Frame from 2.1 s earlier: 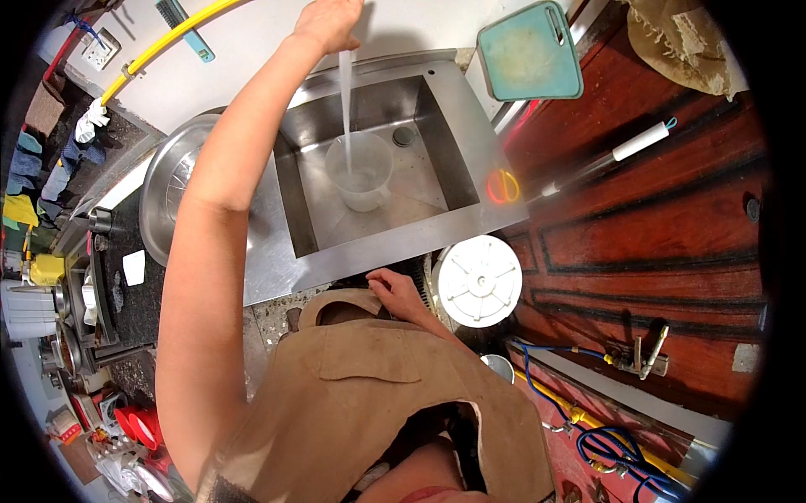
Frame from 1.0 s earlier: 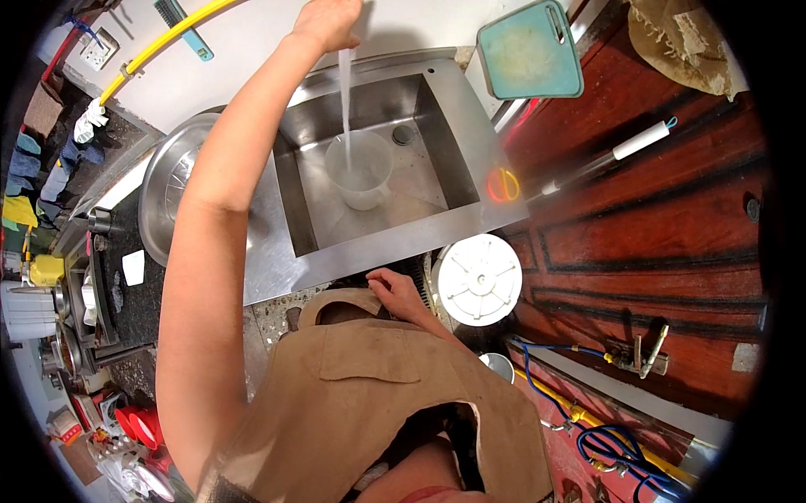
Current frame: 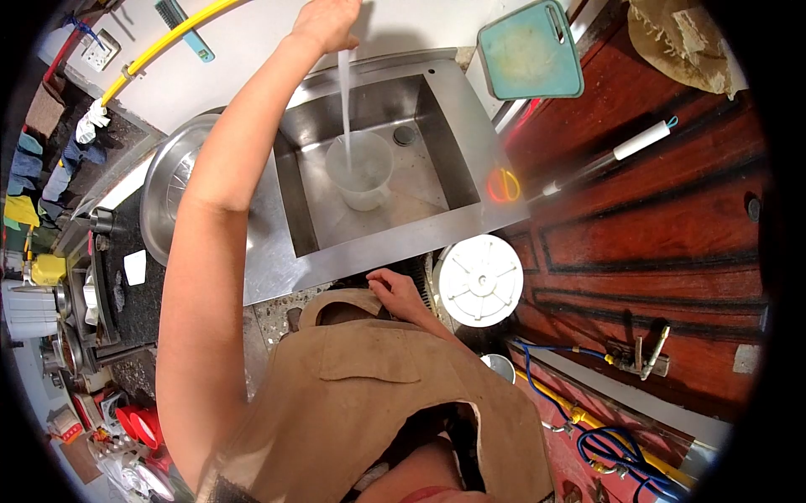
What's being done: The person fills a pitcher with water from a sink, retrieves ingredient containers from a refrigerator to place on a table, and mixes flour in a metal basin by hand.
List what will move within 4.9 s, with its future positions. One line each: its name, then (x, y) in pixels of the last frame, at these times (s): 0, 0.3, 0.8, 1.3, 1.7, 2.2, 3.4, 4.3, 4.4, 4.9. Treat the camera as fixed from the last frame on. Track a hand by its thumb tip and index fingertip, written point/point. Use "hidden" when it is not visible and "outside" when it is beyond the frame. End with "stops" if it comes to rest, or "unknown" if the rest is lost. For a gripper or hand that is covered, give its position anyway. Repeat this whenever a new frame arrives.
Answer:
left hand: (356, 39)/outside (355, 39)/outside (354, 36)/outside (358, 20)/outside (368, 21)/outside (369, 19)/outside (364, 14)/outside (338, 141)/(344, 145) (339, 150)/(343, 146) (332, 128)/(344, 121)

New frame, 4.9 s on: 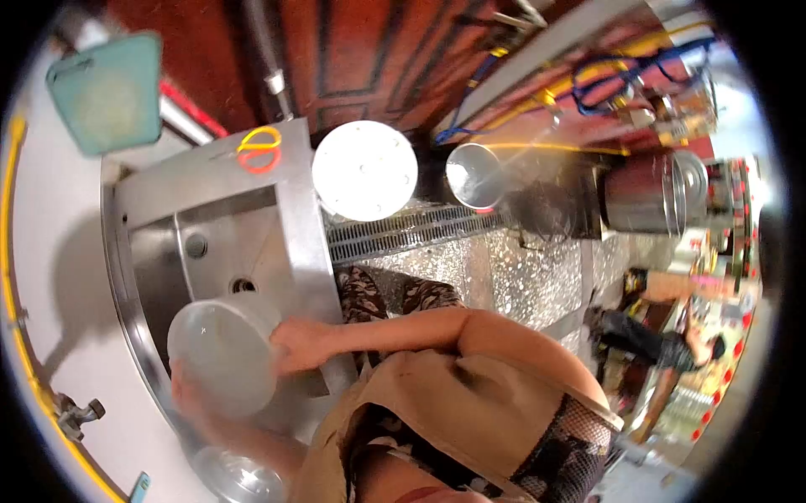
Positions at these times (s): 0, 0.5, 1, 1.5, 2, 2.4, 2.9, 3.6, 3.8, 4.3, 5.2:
translucent plastic pitcher: (227, 355) (527, 337) (645, 328) (666, 320) (687, 297) (694, 273) (699, 252) (702, 248) (703, 254) (703, 270) (693, 296)
left hand: (190, 377)/(180, 357) (517, 370)/(511, 325) (645, 308)/(646, 296) (670, 302)/(670, 302) (688, 285)/(688, 285) (695, 263)/(695, 264) (698, 242)/(698, 242) (704, 242)/(704, 243) (704, 247)/(704, 249) (705, 264)/(704, 266) (695, 292)/(695, 295)
right hand: (278, 369)/(284, 353) (571, 389)/(557, 369) (642, 350)/(632, 356) (666, 340)/(661, 339) (685, 310)/(680, 312) (693, 284)/(690, 286) (700, 261)/(697, 263) (702, 255)/(700, 255) (704, 260)/(702, 260) (704, 274)/(701, 273) (693, 297)/(693, 296)

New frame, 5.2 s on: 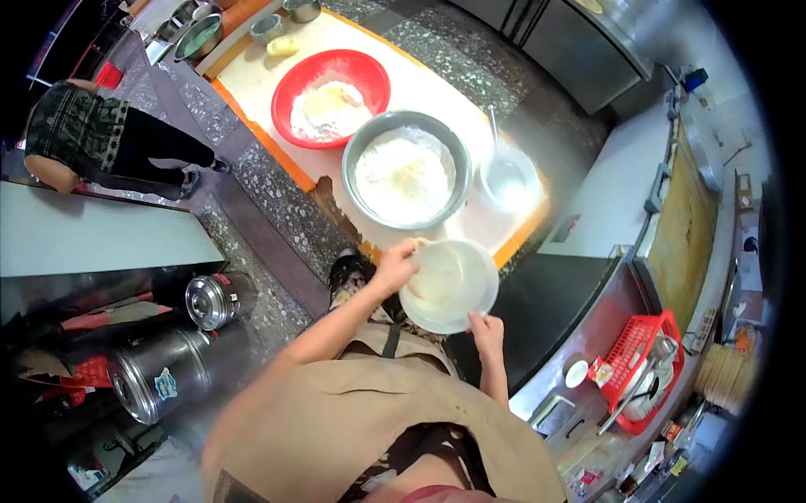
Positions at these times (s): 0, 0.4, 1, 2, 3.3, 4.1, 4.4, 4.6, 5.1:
translucent plastic pitcher: (448, 285) (464, 268) (465, 267) (462, 266) (463, 261) (461, 257) (461, 257) (461, 257) hidden
pale yellow rolls of string: (283, 47) (283, 47) (283, 47) (283, 47) (283, 47) (283, 47) (283, 47) (282, 45) (241, 72)
red plastic bowl of flour: (331, 99) (331, 99) (327, 93) (330, 62) stops
left hand: (415, 265)/(426, 247) (431, 220)/(439, 214) (320, 146)/(330, 151) (330, 132)/(342, 147) (356, 109)/(366, 122) (266, 49)/(265, 41) (284, 44)/(299, 23) (287, 48)/(297, 29) (240, 62)/(241, 60)
right hand: (471, 315)/(468, 327) (482, 297)/(473, 311) (495, 287)/(483, 305) (493, 293)/(480, 305) (492, 296)/(480, 304) (525, 332)/(513, 326) (359, 97)/(360, 113) (319, 85)/(322, 105) (302, 71)/(297, 81)

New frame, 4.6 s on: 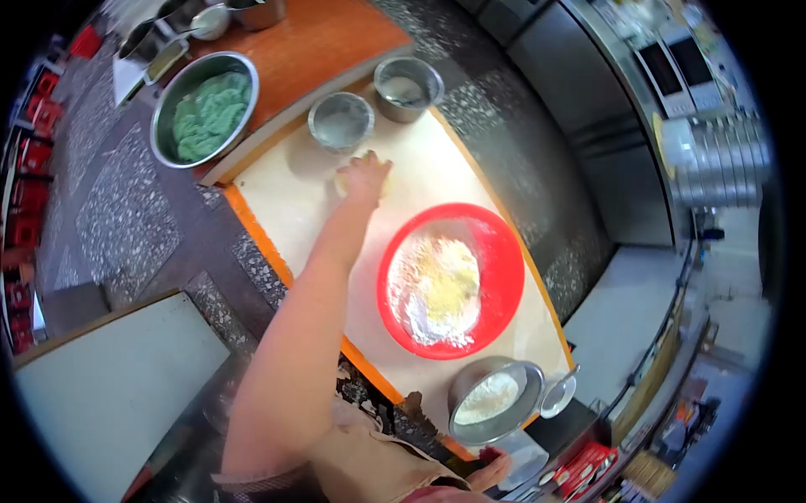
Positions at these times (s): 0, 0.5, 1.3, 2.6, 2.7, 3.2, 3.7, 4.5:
pale yellow rolls of string: (359, 184) (304, 266) (47, 224) hidden hidden hidden hidden hidden
left hand: (373, 204)/(389, 165) (316, 266)/(303, 234) (30, 233)/(43, 196) unknown
right hand: (506, 456)/(493, 450) (477, 409)/(463, 409) (62, 184)/(62, 201) unknown

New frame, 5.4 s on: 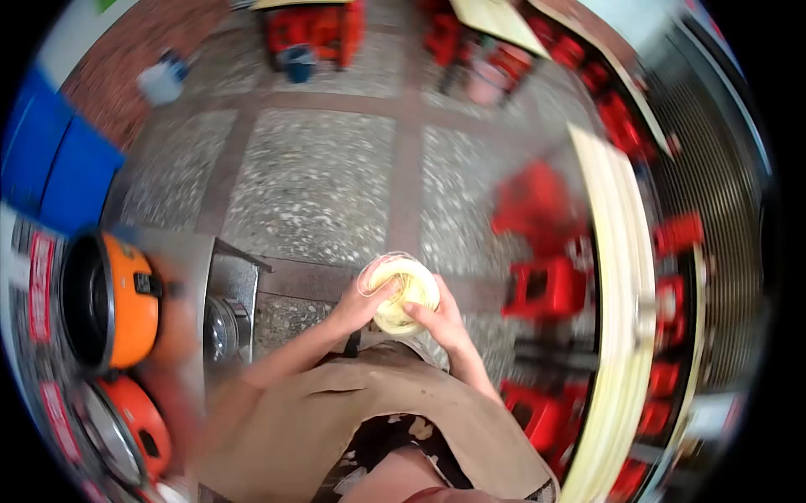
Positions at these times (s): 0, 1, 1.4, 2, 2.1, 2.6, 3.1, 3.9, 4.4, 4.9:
pale yellow rolls of string: (401, 296) (171, 57) (95, 111) (49, 153) (45, 161) (29, 188) (21, 203) stops
blue door: (53, 157) (53, 157) (53, 157) (53, 157) (53, 157) (31, 155) (26, 161) (32, 148) (34, 142) (34, 141)
left hand: (393, 285)/(396, 261) (166, 54)/(167, 61) (94, 112)/(97, 116) (46, 157)/(49, 158) (42, 164)/(45, 165) (26, 191)/(29, 194) (19, 205)/(22, 205) stops
right hand: (398, 311)/(404, 283) (176, 53)/(177, 58) (95, 103)/(94, 109) (38, 147)/(40, 152) (29, 157)/(29, 159) (19, 184)/(18, 183) (14, 186)/(14, 186) (19, 170)/(19, 169) (21, 163)/(21, 163) (21, 159)/(22, 158)

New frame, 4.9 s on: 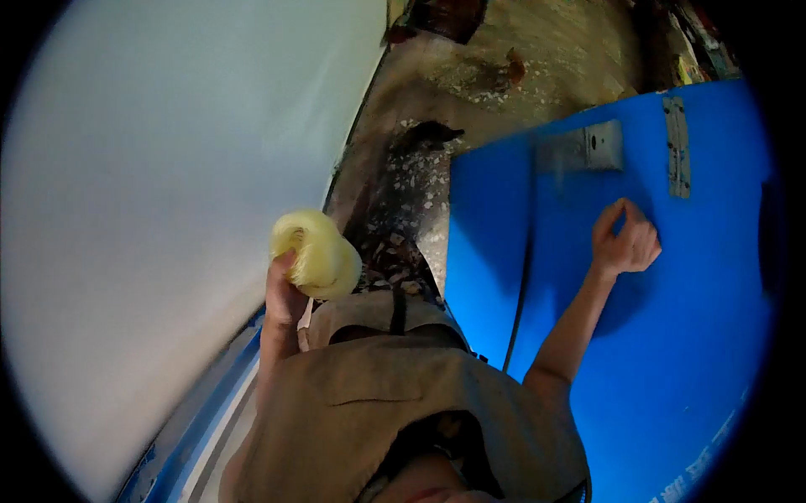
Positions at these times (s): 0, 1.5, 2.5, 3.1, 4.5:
pale yellow rolls of string: (315, 254) (611, 134) (652, 218) (668, 266) hidden
blue door: (617, 283) (603, 377) (467, 321) stops
left hand: (290, 250)/(311, 227) (615, 123)/(609, 132) (660, 219)/(652, 219) (673, 268)/(669, 267) (708, 167)/(709, 174)
right hand: (627, 199)/(628, 201) (640, 177)/(644, 175) (678, 193)/(678, 200) (661, 232)/(658, 235) (669, 161)/(664, 153)

